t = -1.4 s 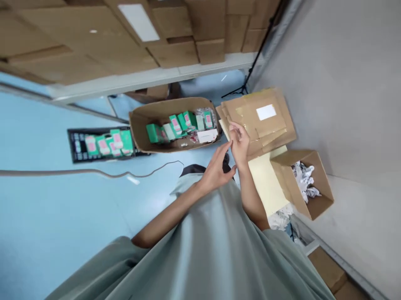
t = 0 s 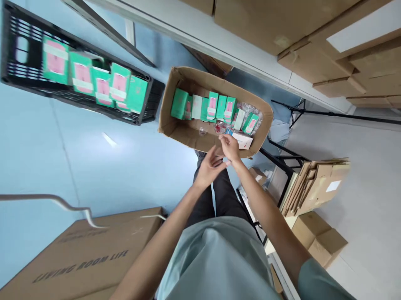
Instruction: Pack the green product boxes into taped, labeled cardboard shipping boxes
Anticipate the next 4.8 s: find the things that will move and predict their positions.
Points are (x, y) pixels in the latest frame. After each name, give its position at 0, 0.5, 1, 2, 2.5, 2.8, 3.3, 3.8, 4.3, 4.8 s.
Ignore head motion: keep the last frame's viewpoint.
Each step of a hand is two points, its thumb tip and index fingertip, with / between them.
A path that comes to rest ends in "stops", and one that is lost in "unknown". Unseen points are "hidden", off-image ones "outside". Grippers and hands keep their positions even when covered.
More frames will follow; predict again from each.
green product box with pink picture: (212, 106) (212, 106) (210, 106) (215, 141) (262, 203) (265, 252) outside outside outside outside
left hand: (229, 160)/(218, 145) (201, 120)/(204, 120) (200, 116)/(204, 118) (198, 149)/(201, 149) unknown
right hand: (220, 135)/(218, 138) (211, 99)/(211, 93) (210, 100)/(209, 98) (226, 150)/(227, 140) (281, 247)/(286, 243) outside outside outside outside outside

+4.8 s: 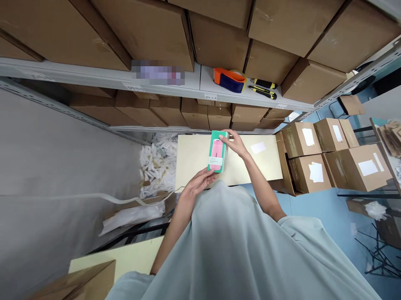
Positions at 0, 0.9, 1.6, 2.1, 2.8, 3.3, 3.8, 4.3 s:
green product box with pink picture: (217, 152) (224, 149) (220, 154) (216, 157) (221, 162) (227, 163) (212, 178) (197, 155)
left hand: (215, 171)/(214, 168) (221, 166)/(215, 159) (217, 172)/(216, 162) (221, 171)/(207, 160) (215, 175)/(217, 170) (225, 177)/(220, 170) unknown
right hand: (219, 135)/(221, 133) (223, 136)/(228, 131) (227, 140)/(227, 134) (218, 145)/(221, 141) (229, 147)/(227, 143) (232, 149)/(234, 146) (214, 187)/(215, 180) (199, 143)/(205, 144)

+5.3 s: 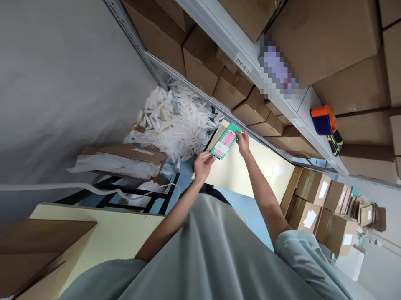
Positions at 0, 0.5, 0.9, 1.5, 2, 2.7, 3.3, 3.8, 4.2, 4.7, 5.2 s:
small brown cardboard shipping box: hidden hidden outside outside outside outside outside (129, 262) (232, 195) (260, 174) (262, 178)
left hand: (216, 157)/(210, 153) (212, 159)/(207, 156) (154, 260)/(150, 249) outside outside outside outside outside (226, 251)/(215, 222) (247, 173)/(246, 165) (254, 171)/(250, 165)
right hand: (236, 132)/(237, 131) (235, 134)/(237, 129) (190, 201)/(186, 187) outside outside outside outside (219, 283)/(221, 247) (276, 208)/(276, 192) (279, 196)/(280, 192) (288, 198)/(280, 192)

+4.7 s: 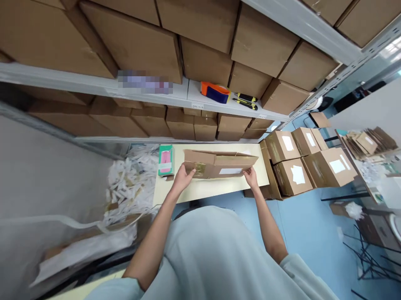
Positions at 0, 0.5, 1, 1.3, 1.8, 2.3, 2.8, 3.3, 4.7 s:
small brown cardboard shipping box: (219, 165) (219, 164) (220, 161) (218, 165) (216, 165) (218, 164) (221, 159) (220, 153) (221, 161)
white shipping label: (245, 155) (245, 155) (245, 155) (245, 155) (249, 153) (256, 148) (251, 148) stops
left hand: (194, 169)/(191, 164) (194, 163)/(192, 161) (201, 168)/(200, 164) (208, 168)/(207, 164) (209, 163)/(203, 158) (208, 162)/(202, 160) (208, 159)/(196, 153) (216, 153)/(213, 145) (210, 159)/(207, 153)
right hand: (243, 170)/(245, 167) (246, 166)/(242, 167) (239, 158)/(237, 160) (241, 155)/(237, 157) (246, 159)/(246, 155) (246, 149)/(247, 148) (229, 172)/(229, 165) (231, 164)/(235, 157) (230, 159)/(231, 157)

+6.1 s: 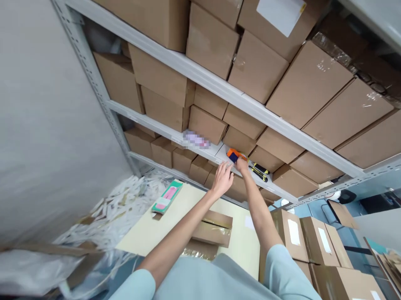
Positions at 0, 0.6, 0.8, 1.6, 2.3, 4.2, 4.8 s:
orange and blue tape dispenser: (236, 156) (221, 209) (222, 211) (217, 226) (230, 242) (221, 226) (249, 239)
left hand: (231, 173)/(233, 165) (212, 219)/(212, 216) (212, 224)/(214, 221) (209, 216)/(209, 217) (193, 222)/(192, 226) (198, 221)/(194, 224) (195, 223)/(192, 225)
right hand: (235, 161)/(236, 158) (215, 218)/(215, 211) (216, 223)/(214, 218) (212, 244)/(215, 238) (227, 250)/(236, 252) (218, 230)/(227, 229) (250, 224)/(257, 231)

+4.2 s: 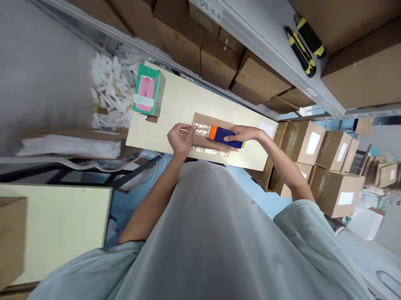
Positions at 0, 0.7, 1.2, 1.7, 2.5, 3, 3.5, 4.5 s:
small brown cardboard shipping box: (212, 136) (212, 136) (212, 136) (212, 136) (212, 136) (212, 136) (217, 135) (213, 123)
orange and blue tape dispenser: (226, 136) (257, 146) (255, 145) (252, 141) outside outside stops
left hand: (196, 127)/(191, 129) (194, 128)/(190, 130) (193, 128)/(190, 129) (194, 128)/(190, 129) (256, 42)/(284, 3) (179, 108)/(177, 96) (209, 132)/(195, 124) (182, 138)/(188, 131)
right hand: (222, 143)/(234, 141) (261, 136)/(267, 142) (253, 150)/(260, 151) (251, 147)/(252, 147) outside (245, 70)/(254, 49) (229, 138)/(241, 134) (235, 149)/(230, 144)

